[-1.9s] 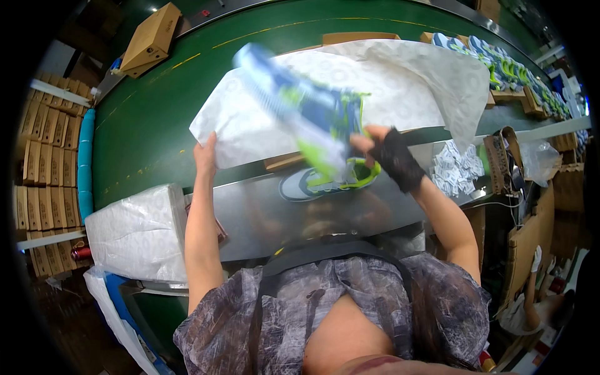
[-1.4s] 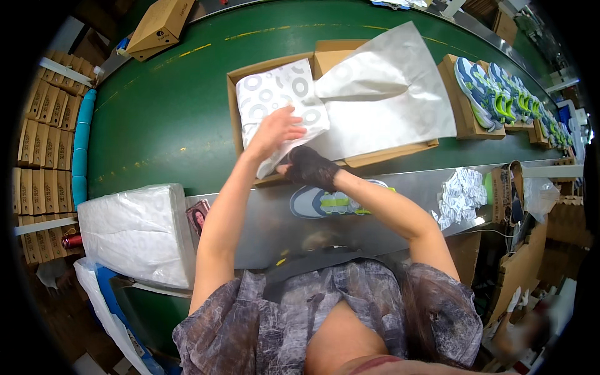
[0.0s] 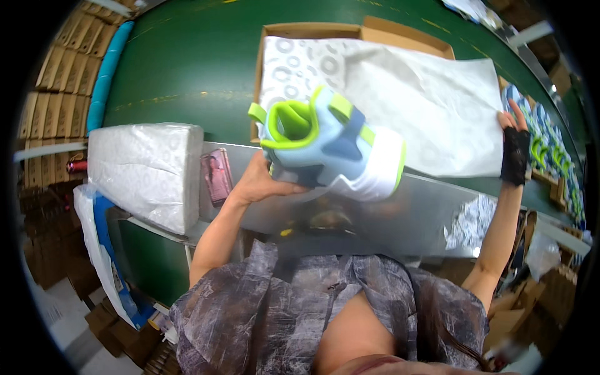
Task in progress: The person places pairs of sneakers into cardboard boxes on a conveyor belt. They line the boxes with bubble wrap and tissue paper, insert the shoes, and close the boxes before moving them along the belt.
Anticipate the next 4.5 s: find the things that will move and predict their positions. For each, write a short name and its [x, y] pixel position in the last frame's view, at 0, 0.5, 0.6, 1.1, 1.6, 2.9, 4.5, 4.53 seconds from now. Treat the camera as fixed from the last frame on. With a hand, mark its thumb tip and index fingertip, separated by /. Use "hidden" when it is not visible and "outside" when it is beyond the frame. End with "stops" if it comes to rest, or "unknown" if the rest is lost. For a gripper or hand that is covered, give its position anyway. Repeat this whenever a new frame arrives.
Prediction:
brown 361 kids shoebox: [352, 89] [352, 89] [352, 89] [334, 82] [320, 99] hidden hidden hidden
white patterned tissue sheet: [380, 101] [325, 87] [325, 87] hidden hidden hidden hidden hidden
blue and lime sneaker: [328, 148] [331, 93] [333, 95] hidden hidden hidden hidden hidden
blue and lime sneaker: [512, 122] [512, 122] [512, 122] [512, 122] [512, 122] [512, 122] [454, 136] [440, 146]
blue and lime sneaker: [527, 123] [527, 123] [527, 123] [527, 123] [527, 123] [527, 123] [481, 118] [467, 124]
left hand: [302, 189]/[303, 151] [339, 87]/[338, 99] [348, 99]/[345, 108] [275, 89]/[287, 92] [296, 85]/[317, 89] [179, 184]/[192, 178] [314, 178]/[317, 174] [322, 170]/[323, 165]
right hand: [502, 114]/[510, 101] [452, 189]/[440, 169] [414, 194]/[403, 180] [383, 155]/[374, 130] [407, 149]/[384, 115] [369, 189]/[376, 179] [479, 165]/[488, 157] [466, 178]/[475, 169]

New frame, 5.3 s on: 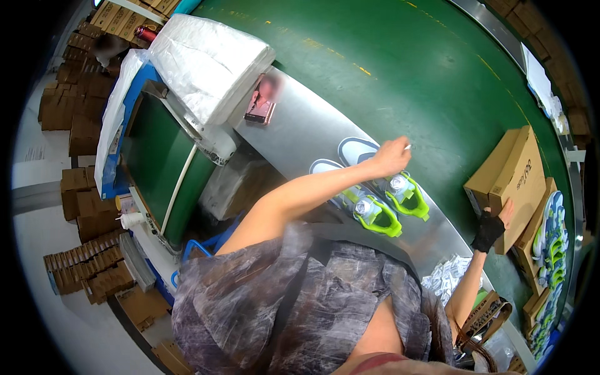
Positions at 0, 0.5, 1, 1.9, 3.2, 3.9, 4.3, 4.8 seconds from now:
brown 361 kids shoebox: [508, 186] [480, 133] [438, 127] [467, 99] stops
blue and lime sneaker: [358, 200] [358, 200] [358, 200] [358, 200] [358, 200] [356, 204] [384, 148] [415, 106]
small white desiccant packet: [408, 147] [428, 117] [363, 77] [254, 39] hidden hidden hidden hidden
white patterned tissue sheet: [211, 66] [211, 66] [211, 66] [206, 63] [410, 89] [443, 120] [448, 122] [456, 102]
left hand: [410, 152]/[408, 147] [455, 139]/[459, 128] [388, 108]/[388, 99] [225, 79]/[215, 77] [376, 96]/[386, 71] [353, 73]/[357, 82] [342, 51]/[343, 52] [405, 44]/[409, 49]
right hand: [492, 211]/[512, 200] [480, 221]/[503, 214] [466, 223]/[458, 217] [186, 106]/[210, 106] [525, 191]/[523, 196] [380, 243]/[395, 235] [422, 198]/[423, 193] [408, 104]/[410, 109]

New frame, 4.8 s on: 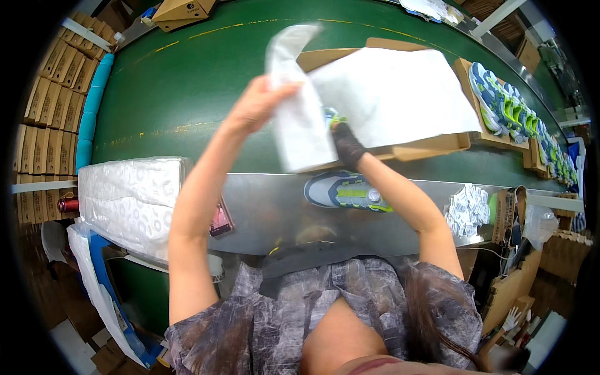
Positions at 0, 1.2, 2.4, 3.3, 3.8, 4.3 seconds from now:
brown 361 kids shoebox: [380, 101] [380, 101] [314, 109] [207, 195] [138, 305] [138, 305]
blue and lime sneaker: [351, 192] [364, 194] hidden hidden hidden hidden
white patterned tissue sheet: [370, 101] [339, 110] hidden hidden hidden hidden
left hand: [295, 85]/[298, 83] [363, 211]/[362, 176] [285, 117]/[273, 120] [156, 260]/[160, 234] [190, 237]/[203, 228] [316, 202]/[317, 202]

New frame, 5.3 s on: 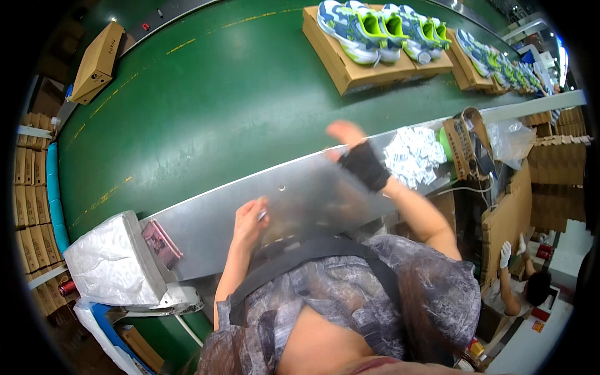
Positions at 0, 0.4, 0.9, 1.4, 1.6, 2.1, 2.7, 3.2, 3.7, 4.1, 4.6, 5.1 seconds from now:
brown 361 kids shoebox: [354, 58] [354, 58] [354, 58] [343, 50] [325, 60] [269, 111] [231, 133] [228, 131] [175, 186] stops
blue and lime sneaker: [352, 33] [344, 33] [279, 205] [274, 228] [274, 228] [274, 228] [274, 228] [274, 228] [274, 228] [274, 228] [274, 228] [257, 231]
blue and lime sneaker: [378, 26] [362, 18] [277, 164] [251, 200] stops
small white desiccant packet: [262, 215] [253, 215] [206, 166] [254, 160] [249, 160] [243, 150] [200, 174] [200, 174] [200, 174] [200, 174] hidden hidden
white patterned tissue sheet: hidden hidden [116, 272] [116, 272] [116, 272] [116, 272] [117, 274] [110, 286] [108, 154] [199, 114] [225, 124] [251, 107]
left hand: [261, 201]/[266, 205] [248, 216]/[254, 205] [208, 162]/[209, 157] [253, 156]/[255, 157] [249, 155]/[250, 157] [240, 148]/[229, 147] [134, 264]/[127, 271] [85, 292]/[87, 295] [122, 128]/[115, 107] [188, 185]/[168, 152] [143, 166]/[153, 170] [170, 170]/[174, 168]
right hand: [327, 154]/[331, 132] [359, 47]/[373, 33] [331, 197]/[327, 186] [366, 85]/[354, 59] [346, 85]/[344, 61] [374, 119]/[364, 122] [289, 150]/[290, 144] [231, 184]/[229, 163] [165, 110]/[168, 96] [387, 47]/[388, 50] [407, 124]/[409, 128] [294, 237]/[289, 225]

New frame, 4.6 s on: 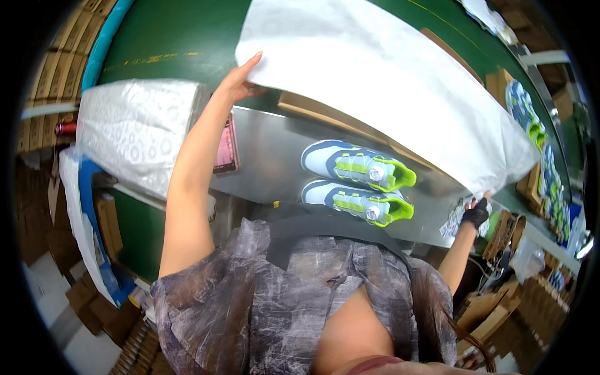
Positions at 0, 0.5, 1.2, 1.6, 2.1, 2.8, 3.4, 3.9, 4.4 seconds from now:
brown 361 kids shoebox: [380, 108] [380, 108] [380, 108] [380, 108] [380, 108] [369, 73] [339, 65] [342, 102] [277, 132]
blue and lime sneaker: [358, 165] [358, 165] [358, 165] [358, 165] [357, 150] [361, 75] hidden hidden hidden
white patterned tissue sheet: [384, 84] [409, 89] [378, 67] [371, 76] [371, 74] [371, 74] hidden hidden hidden
left hand: [263, 53]/[261, 63] [291, 78]/[290, 78] [335, 85]/[335, 68] [328, 101]/[331, 70] [332, 170]/[336, 129] [366, 76]/[355, 89] [320, 70]/[313, 71] [309, 106]/[316, 104] [201, 161]/[225, 149]
right hand: [486, 192]/[481, 194] [380, 222]/[384, 210] [340, 115]/[343, 99] [440, 155]/[448, 152] [392, 176]/[395, 158] [404, 149]/[395, 147] [393, 135]/[381, 104] [376, 177]/[380, 166] outside

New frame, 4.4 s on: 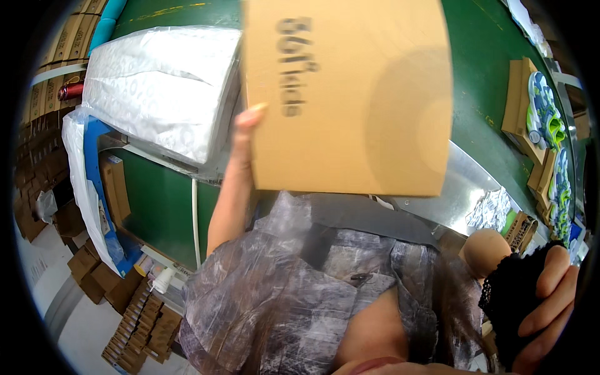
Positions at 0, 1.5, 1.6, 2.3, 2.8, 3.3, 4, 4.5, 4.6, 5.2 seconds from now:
brown 361 kids shoebox: [347, 94] [137, 205] stops
brown 361 kids shoebox: [520, 108] [520, 108] [520, 108] [520, 108] [520, 108] [520, 108] [520, 108] [511, 91] [512, 93] [472, 92]
blue and lime sneaker: [537, 111] [537, 111] [537, 111] [537, 111] [537, 111] [532, 106] [400, 176] stops
blue and lime sneaker: [551, 112] [551, 112] [551, 112] [551, 112] [551, 112] [554, 118] [406, 139] stops
left hand: [258, 111]/[285, 102] [263, 105]/[278, 107] [269, 106]/[284, 109] [322, 143]/[328, 144] [328, 150]/[329, 151] [335, 149]/[335, 149] [442, 130]/[422, 130] [456, 134]/[443, 100] [474, 138]/[476, 97] [423, 109]/[409, 96]

